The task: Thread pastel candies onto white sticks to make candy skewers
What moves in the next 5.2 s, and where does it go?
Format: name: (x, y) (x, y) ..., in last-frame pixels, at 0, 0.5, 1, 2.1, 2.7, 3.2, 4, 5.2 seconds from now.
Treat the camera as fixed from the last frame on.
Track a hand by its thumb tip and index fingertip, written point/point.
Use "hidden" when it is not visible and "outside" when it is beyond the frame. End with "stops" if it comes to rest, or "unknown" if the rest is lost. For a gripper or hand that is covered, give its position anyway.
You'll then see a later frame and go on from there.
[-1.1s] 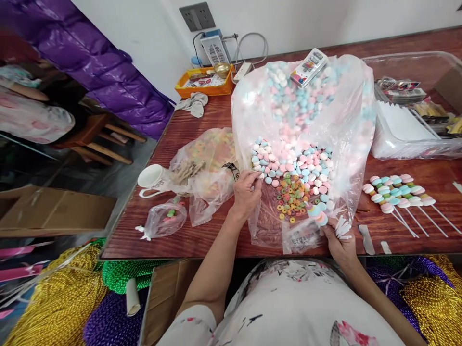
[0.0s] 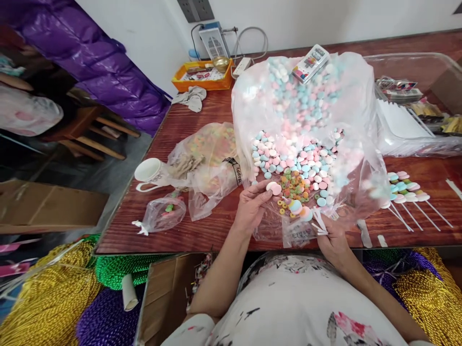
bundle of white sticks: (320, 224) (315, 230) (313, 227) (304, 220) (329, 215) (353, 210) (349, 208) (313, 223)
candy skewer with blue and pink candies: (302, 211) (296, 215) (289, 216) (291, 212) (351, 200) (405, 189) stops
pale pink candy: (274, 188) (273, 195) (273, 197) (279, 198) hidden hidden hidden hidden
left hand: (272, 192)/(271, 181) (276, 200)/(271, 187) (273, 203)/(271, 193) (280, 205)/(282, 197) (271, 206)/(273, 197) (260, 189)/(266, 189) (255, 202)/(262, 197) (268, 193)/(267, 183)
right hand: (317, 226)/(307, 226) (312, 232)/(302, 233) (300, 230)/(296, 239) (296, 225)/(293, 231) unknown

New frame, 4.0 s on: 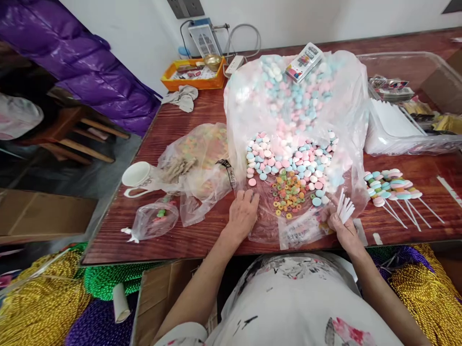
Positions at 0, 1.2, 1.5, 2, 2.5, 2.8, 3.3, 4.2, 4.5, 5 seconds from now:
bundle of white sticks: (345, 209) (310, 224) (300, 228) (306, 227) (303, 227) (303, 225) (301, 228) (297, 227) (317, 220) (301, 224)
light blue candy: hidden (261, 192) (266, 194) (271, 197) (277, 200) (275, 199) (271, 198) (277, 196) (279, 196) (271, 204)
pink candy: hidden hidden hidden hidden (268, 198) (265, 201) (262, 201) (274, 199) (258, 199) (266, 202)
left hand: (251, 204)/(258, 199) (264, 195)/(262, 185) (269, 200)/(265, 190) (273, 201)/(266, 192) (274, 203)/(269, 194) (272, 203)/(268, 197) (271, 203)/(267, 197) (273, 211)/(282, 204) (265, 200)/(265, 189) (266, 200)/(271, 195)

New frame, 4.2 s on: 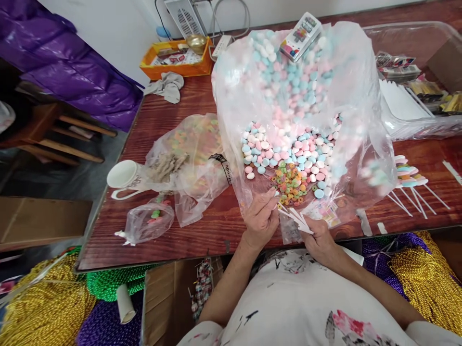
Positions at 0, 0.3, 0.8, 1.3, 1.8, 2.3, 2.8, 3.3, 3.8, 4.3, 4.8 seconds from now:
bundle of white sticks: (300, 221) (321, 213) (305, 217) (302, 223) (332, 208) (348, 216) (342, 216) (336, 217) (306, 231) (308, 227) (308, 226)
white skewer stick: (288, 214) (293, 203) (285, 208) (288, 216) (309, 202) (321, 206) (318, 207) (315, 209) (294, 215) stops
light blue candy: (277, 190) (279, 190) (272, 199) (277, 204) hidden hidden hidden hidden hidden hidden hidden
pink candy: (275, 193) (258, 195) (267, 197) (291, 199) (309, 201) (322, 205) (318, 207) (315, 210) (297, 217) stops
yellow candy ring: hidden hidden hidden hidden hidden hidden hidden hidden (269, 206) (280, 209) (289, 211)
left hand: (274, 206)/(284, 198) (265, 195)/(264, 184) (266, 195)/(272, 190) (273, 204)/(283, 199) (293, 213)/(300, 201) (278, 200)/(283, 196) (282, 208)/(288, 207) (280, 215)/(289, 211) (271, 210)/(263, 201) (272, 215)/(277, 213) (285, 214)/(287, 202)
right hand: (301, 227)/(287, 225) (303, 220)/(294, 215) (302, 226)/(288, 219) (300, 230)/(287, 224) (310, 215)/(306, 213) (324, 216)/(323, 220) (319, 218)/(319, 226) (316, 221)/(313, 222) (314, 231)/(299, 224) (311, 231)/(295, 224) (306, 228)/(298, 233)

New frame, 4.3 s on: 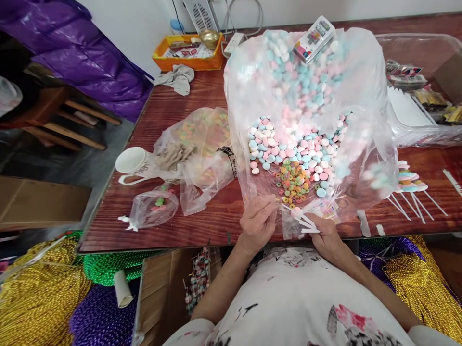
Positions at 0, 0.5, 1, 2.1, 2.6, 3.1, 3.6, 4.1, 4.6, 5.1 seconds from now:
bundle of white sticks: (308, 224) (309, 222) (342, 203) (318, 222) (317, 226) (297, 222) (311, 215) (299, 224) (299, 225) (296, 226)
white skewer stick: (294, 211) (295, 210) (323, 193) (305, 207) (304, 209) (292, 209) (302, 202) (292, 210) stops
pink candy: (297, 212) (297, 212) (324, 196) (308, 209) (308, 211) (297, 210) (307, 205) (297, 212) stops
yellow candy ring: (283, 204) (291, 207) (322, 191) (303, 206) (302, 208) (290, 209) (301, 201) (291, 210) stops
pink candy: hidden hidden hidden (269, 190) (270, 198) (267, 196) (267, 198) (267, 200) (270, 207) (271, 204)
white candy: hidden hidden hidden hidden hidden (262, 196) hidden hidden hidden (266, 204)
left hand: (275, 209)/(280, 206) (289, 207)/(291, 197) (253, 174)/(258, 170) (270, 197)/(274, 195) (268, 200)/(271, 200) (268, 198)/(267, 190) (262, 204)/(274, 198) (267, 205)/(273, 195) (272, 210)/(270, 205) (273, 209)/(269, 201)
right hand: (311, 227)/(296, 220) (307, 224)/(299, 229) (323, 207)/(317, 205) (319, 223)/(306, 211) (317, 223)/(306, 215) (315, 226)/(300, 217) (323, 221)/(308, 211) (314, 227)/(301, 220) stops

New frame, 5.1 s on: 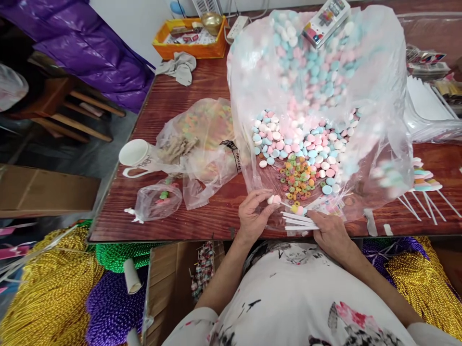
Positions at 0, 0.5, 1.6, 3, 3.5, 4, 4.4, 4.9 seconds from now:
bundle of white sticks: (300, 222) (297, 220) (310, 212) (299, 222) (371, 205) (349, 204) (341, 203) (339, 207)
white skewer stick: (297, 209) (294, 208) (293, 201) (289, 212) (343, 190) (332, 193) (326, 195) (324, 198)
pink candy: (300, 210) (299, 209) (297, 205) (292, 215) (343, 195) (334, 198) (328, 200) (327, 202)
yellow candy ring: (295, 209) (293, 207) (292, 200) hidden (343, 191) (332, 194) (326, 195) (325, 198)
pink candy: (276, 200) (276, 198) (280, 189) hidden (344, 186) (330, 189) (324, 191) (322, 195)
white candy: (271, 200) hidden (256, 186) (281, 202) (343, 180) (328, 186) (322, 188) (320, 192)
left hand: (277, 205)/(274, 197) (277, 205)/(276, 200) (264, 189)/(258, 182) (283, 212)/(287, 207) (284, 199)/(290, 193) (286, 204)/(290, 202) (289, 198)/(293, 196) (295, 206)/(298, 203)
right hand: (319, 227)/(306, 218) (317, 226)/(305, 217) (305, 217)/(296, 221) (300, 226)/(288, 224) (340, 202)/(337, 212) (334, 210)/(327, 214) (332, 209)/(328, 217) (332, 213)/(325, 216)

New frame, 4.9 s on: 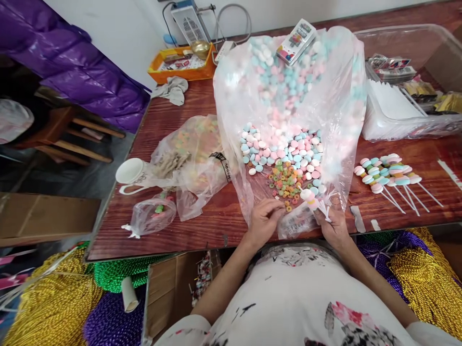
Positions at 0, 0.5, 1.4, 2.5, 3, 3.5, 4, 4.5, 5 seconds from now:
bundle of white sticks: (325, 208) (291, 230) (293, 218) (299, 222) (305, 222) (330, 202) (325, 199) stops
white skewer stick: (310, 200) (281, 213) (279, 210) (283, 212) (288, 209) (314, 192) stops
pink candy: (313, 204) (287, 215) (283, 215) (288, 217) (293, 213) (317, 198) stops
yellow candy ring: (311, 200) (282, 214) hidden hidden hidden hidden hidden hidden hidden
pink candy: (308, 197) (277, 212) (278, 208) (283, 211) (288, 209) (313, 192) stops
white candy: (306, 194) (273, 210) (274, 206) (280, 209) (285, 206) (311, 188) stops
orange candy ring: hidden (256, 207) (262, 196) (274, 205) (282, 204) (309, 184) stops
white candy: hidden hidden hidden hidden (247, 171) (254, 172) (256, 180) stops
left hand: (282, 210)/(285, 206) (260, 207)/(255, 201) (263, 206)/(258, 196) (272, 206)/(257, 181) (276, 207)/(268, 186) (257, 171)/(259, 172) (256, 182)/(257, 185) stops
right hand: (318, 213)/(312, 218) (302, 227)/(290, 229) (295, 223)/(292, 231) (296, 227)/(293, 234) (301, 223)/(295, 226) (319, 206)/(315, 211) (319, 207)/(313, 211) (318, 208)/(313, 210) (318, 208)/(312, 206)

